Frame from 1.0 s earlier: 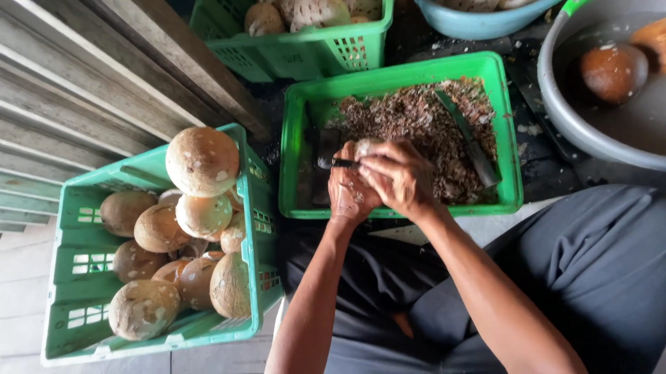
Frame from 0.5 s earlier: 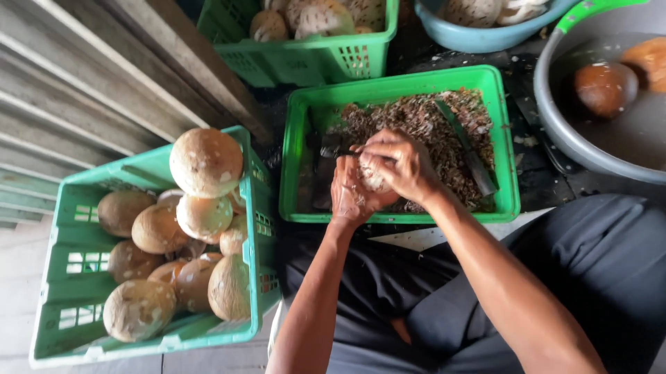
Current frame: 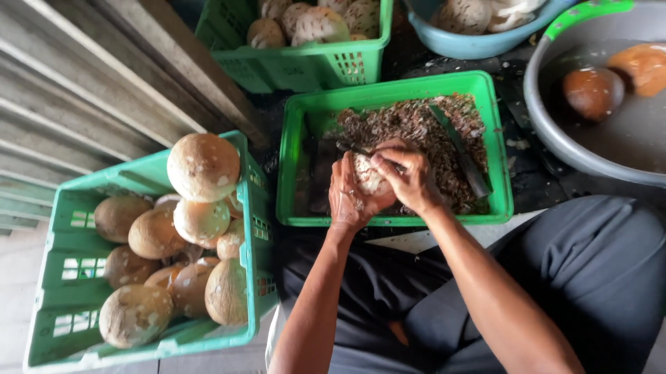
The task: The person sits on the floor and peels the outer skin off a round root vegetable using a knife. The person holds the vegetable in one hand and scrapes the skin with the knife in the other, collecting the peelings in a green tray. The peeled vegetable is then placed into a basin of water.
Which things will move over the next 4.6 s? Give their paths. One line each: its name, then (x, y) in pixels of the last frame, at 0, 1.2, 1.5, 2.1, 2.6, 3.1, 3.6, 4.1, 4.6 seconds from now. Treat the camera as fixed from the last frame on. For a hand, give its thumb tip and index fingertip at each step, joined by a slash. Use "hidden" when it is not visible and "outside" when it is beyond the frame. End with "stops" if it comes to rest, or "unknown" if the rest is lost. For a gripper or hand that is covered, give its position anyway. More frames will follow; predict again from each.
small dark peeling knife: (368, 154) (355, 167) (360, 155) (426, 129) (500, 77) (514, 82) (528, 87) (361, 150) (385, 149)
right hand: (376, 152)/(375, 153) (369, 159)/(370, 163) (370, 159)/(369, 158) (412, 127)/(414, 129) (492, 87)/(496, 89) (580, 142)/(588, 139) (513, 90)/(518, 87) (364, 149)/(364, 146) (381, 146)/(381, 142)

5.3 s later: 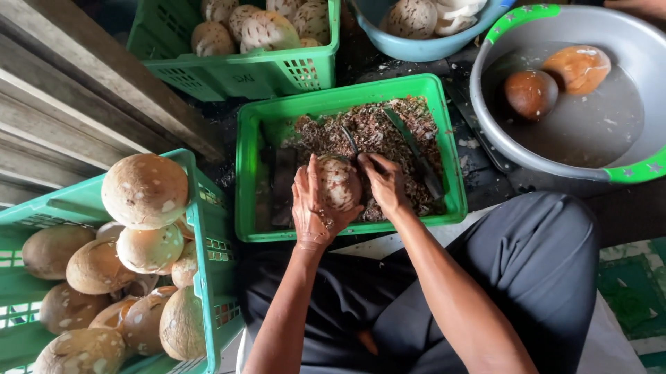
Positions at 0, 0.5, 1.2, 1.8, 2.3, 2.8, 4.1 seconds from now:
small dark peeling knife: (357, 152) (301, 191) (325, 151) (332, 166) (328, 168) (340, 161) (363, 152)
left hand: (365, 214)/(309, 157) (357, 201)/(311, 164) (359, 210)/(308, 165) (358, 208)/(308, 165) (363, 204)/(313, 170) (358, 206)/(310, 166) (359, 195)/(294, 162)
right hand: (358, 157)/(354, 159) (318, 187)/(316, 183) (330, 153)/(331, 151) (338, 176)/(337, 173) (325, 172)/(323, 170) (337, 161)/(337, 155) (360, 156)/(358, 153)

